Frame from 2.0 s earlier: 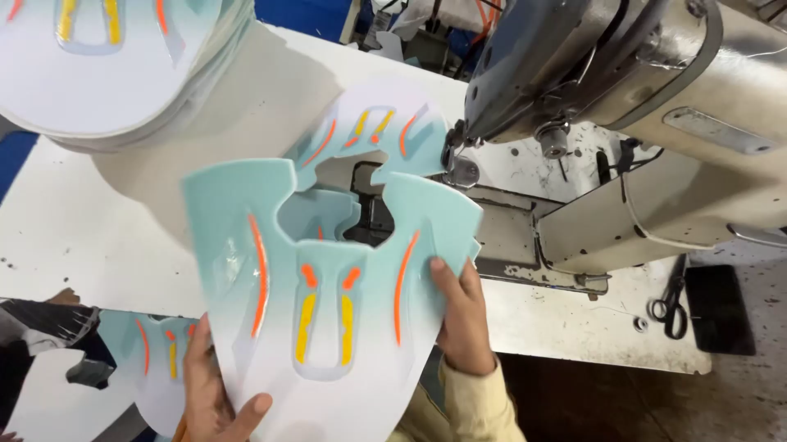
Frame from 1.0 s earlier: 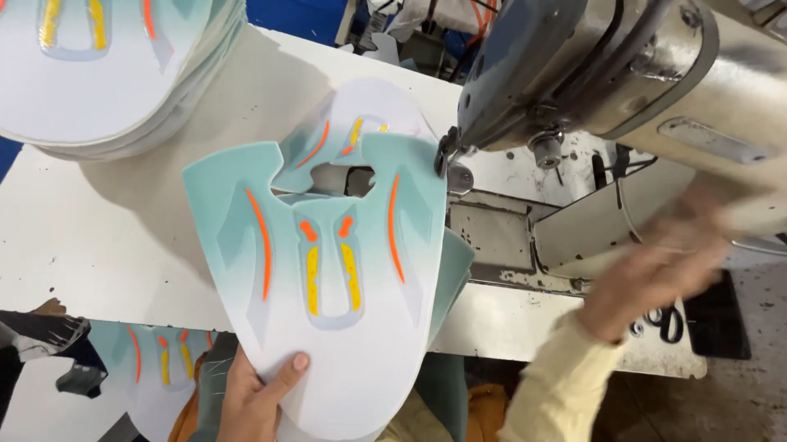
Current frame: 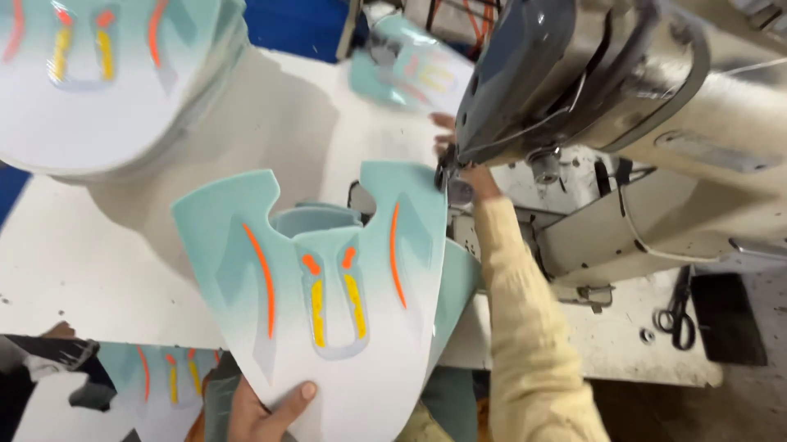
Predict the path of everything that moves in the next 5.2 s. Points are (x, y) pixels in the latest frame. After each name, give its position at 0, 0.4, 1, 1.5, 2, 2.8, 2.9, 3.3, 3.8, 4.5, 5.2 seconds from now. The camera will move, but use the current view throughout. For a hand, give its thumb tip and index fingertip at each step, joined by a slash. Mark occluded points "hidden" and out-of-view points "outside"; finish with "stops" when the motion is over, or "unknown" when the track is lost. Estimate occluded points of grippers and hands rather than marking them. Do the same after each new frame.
mint and white shoe upper: (336, 301) (330, 298) (341, 222) (347, 170) (334, 145) (307, 219) (314, 238) (336, 246) (345, 210) (355, 155) (349, 122)
left hand: (308, 384)/(289, 339) (293, 356)/(279, 327) (303, 274)/(289, 244) (313, 214)/(297, 185) (317, 199)/(298, 170) (303, 301)/(316, 281) (226, 291)/(285, 276) (332, 366)/(321, 306) (362, 316)/(342, 258) (379, 236)/(354, 185) (386, 174)/(358, 129)
right hand: (460, 128)/(461, 124) (422, 304)/(410, 282) (424, 258)/(411, 240) (420, 247)/(401, 241) (426, 226)/(402, 227) (412, 245)/(396, 238) (423, 240)/(406, 229) (431, 237)/(413, 225) (431, 235)/(415, 222) (427, 238)/(412, 234) (655, 233)/(687, 215)

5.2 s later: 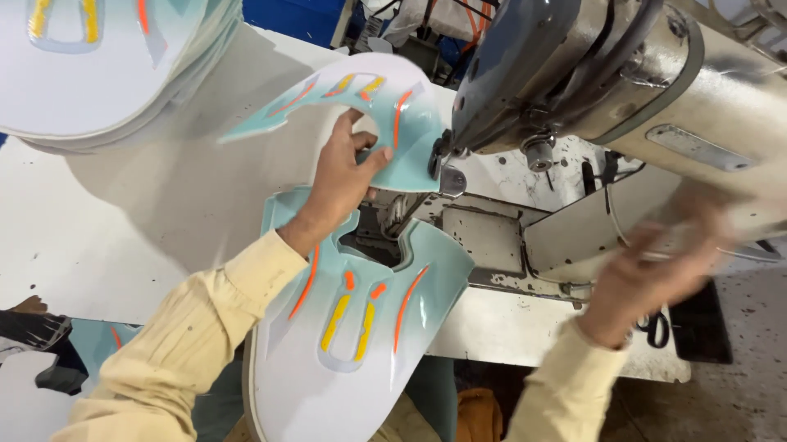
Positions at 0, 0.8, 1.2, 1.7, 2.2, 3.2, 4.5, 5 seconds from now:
mint and white shoe upper: (354, 92) (349, 138) (349, 138) (349, 138) (349, 138) (349, 138) hidden hidden
mint and white shoe upper: (349, 324) (349, 324) (347, 344) (343, 363) (329, 331) (333, 289) (333, 279) (329, 232)
left hand: (390, 149)/(363, 103) (306, 351)/(258, 295) (298, 353)/(258, 295) (295, 363)/(248, 307) (286, 407)/(274, 344) (289, 351)/(284, 332) (295, 352)/(288, 331) (277, 281)/(280, 267)
right hand: (656, 219)/(692, 201) (460, 275)/(471, 255) (460, 290)/(473, 283) (470, 316)/(460, 288) (431, 219)/(410, 224) (640, 257)/(668, 246) (416, 274)/(415, 251) (411, 236)/(402, 217)

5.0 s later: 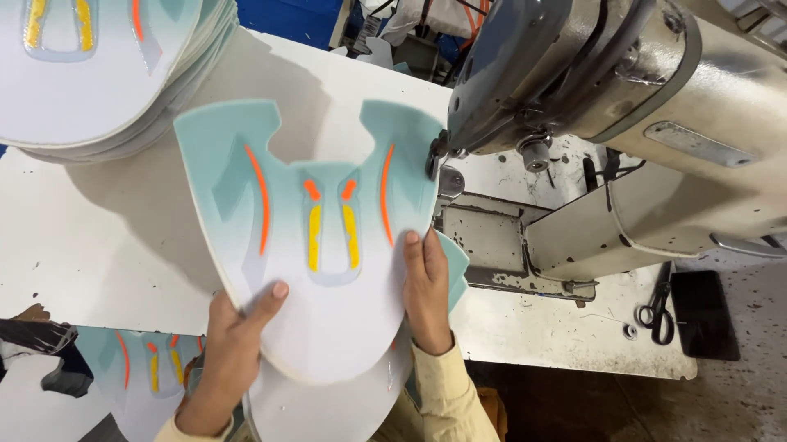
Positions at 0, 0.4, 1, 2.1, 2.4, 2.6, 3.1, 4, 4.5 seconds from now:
mint and white shoe upper: (332, 233) (344, 197) (352, 136) (299, 139) (307, 206) (315, 213) (334, 183) (350, 144) (374, 120)
left hand: (280, 283)/(282, 268) (303, 252)/(301, 226) (318, 181)/(313, 160) (347, 253)/(351, 245) (185, 256)/(286, 246) (310, 330)/(317, 271) (343, 290)/(336, 234) (369, 223)/(339, 159) (385, 174)/(354, 123)
right hand: (414, 235)/(404, 217) (421, 208)/(404, 202) (416, 212)/(400, 202) (394, 215)/(389, 200) (421, 212)/(409, 199) (415, 213)/(404, 196) (420, 214)/(406, 198) (417, 219)/(400, 203) (456, 211)/(443, 207)

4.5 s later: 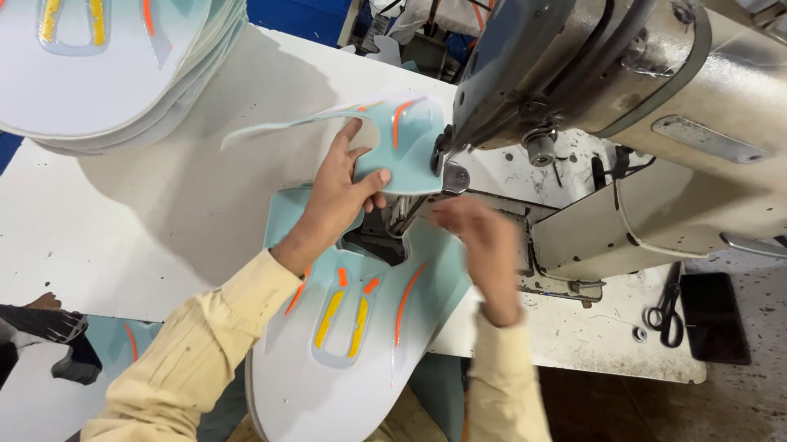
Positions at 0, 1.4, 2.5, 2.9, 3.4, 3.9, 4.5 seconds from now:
mint and white shoe upper: (375, 119) (356, 135) (356, 135) (356, 135) (359, 128) (410, 93) (410, 93)
mint and white shoe upper: (343, 320) (325, 332) (329, 283) (325, 294) (332, 289) (330, 299) (314, 232)
left hand: (385, 174)/(355, 122) (276, 382)/(246, 332) (288, 336)/(286, 318) (282, 347)/(274, 322) (295, 342)/(291, 325) (291, 357)/(287, 337) (263, 283)/(261, 257)
right hand: (456, 211)/(444, 207) (427, 276)/(421, 250) (697, 225)/(696, 203) (639, 243)/(682, 239) (453, 125)/(442, 114) (476, 164)/(456, 166) (407, 239)/(395, 217)

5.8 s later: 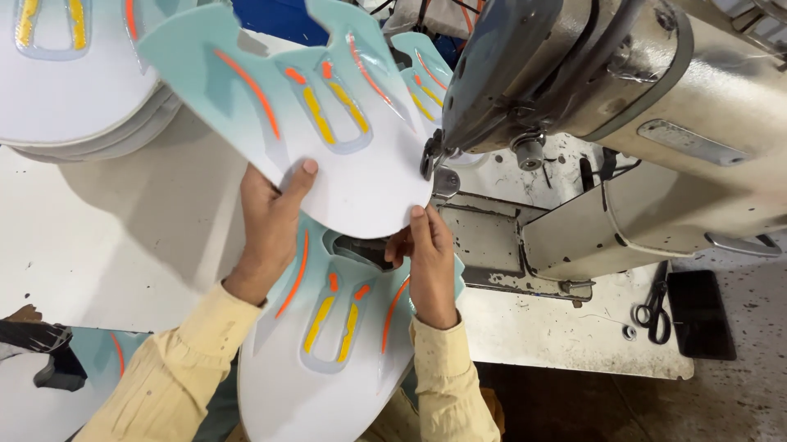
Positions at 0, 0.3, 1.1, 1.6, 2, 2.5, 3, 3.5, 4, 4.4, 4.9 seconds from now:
mint and white shoe upper: (331, 110) (298, 127) (316, 216) (335, 192) (339, 156) (343, 119) (355, 85) (343, 111) (350, 135) stops
mint and white shoe upper: (333, 325) (333, 325) (333, 325) (333, 325) (333, 325) (333, 325) (333, 325) (333, 325) (333, 337) (328, 349) (311, 337)
left hand: (310, 164)/(301, 139) (315, 205)/(316, 190) (282, 338)/(287, 263) (343, 307)/(336, 250) (358, 256)/(348, 201) (372, 196)/(361, 154) (383, 148)/(375, 110) (361, 147)/(359, 132) (298, 351)/(242, 299) (290, 355)/(232, 305) (276, 409)/(265, 353)
right hand: (419, 204)/(394, 206) (423, 202)/(398, 220) (427, 221)/(409, 227) (425, 212)/(407, 203) (424, 212)/(406, 200) (421, 215)/(400, 206) (604, 213)/(590, 191) (646, 246)/(696, 239) (434, 295)/(447, 277) (437, 315)/(434, 289) (426, 233)/(406, 235)

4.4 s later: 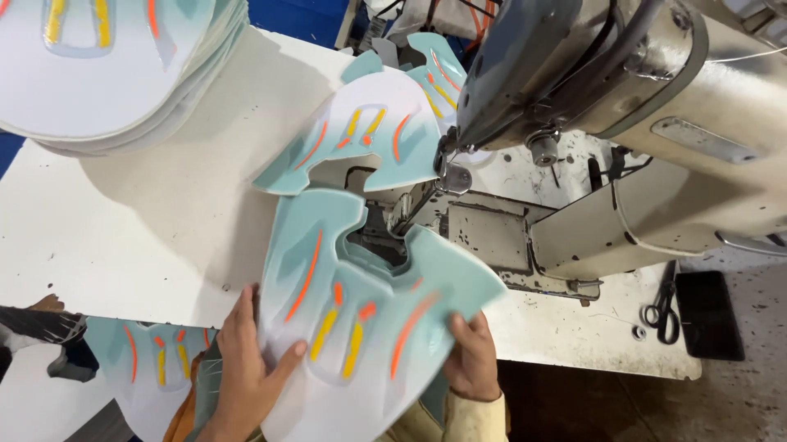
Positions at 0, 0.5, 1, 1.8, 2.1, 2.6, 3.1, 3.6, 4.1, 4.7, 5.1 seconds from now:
mint and white shoe upper: (360, 129) (360, 129) (360, 129) (360, 129) (360, 129) (396, 80) hidden hidden hidden hidden hidden
mint and white shoe upper: (339, 336) (322, 325) (320, 303) (329, 291) (330, 286) (331, 278) (330, 273) (339, 215) (353, 160) (357, 106) (328, 101)
left hand: (301, 343)/(244, 291) (285, 396)/(274, 342) (282, 374)/(274, 331) (294, 346)/(284, 320) (299, 348)/(291, 321) (301, 335)/(293, 307) (298, 335)/(291, 315) (289, 267)/(291, 256) (318, 214)/(315, 190) (330, 154)/(325, 133) (326, 175)/(324, 162)
right hand: (447, 308)/(443, 283) (438, 225)/(418, 227) (432, 197)/(414, 207) (647, 250)/(680, 244) (599, 209)/(616, 196) (431, 127)/(426, 99) (412, 272)/(405, 258) (419, 226)/(413, 205) (428, 211)/(413, 194) (420, 198)/(399, 201) (427, 195)/(404, 206)

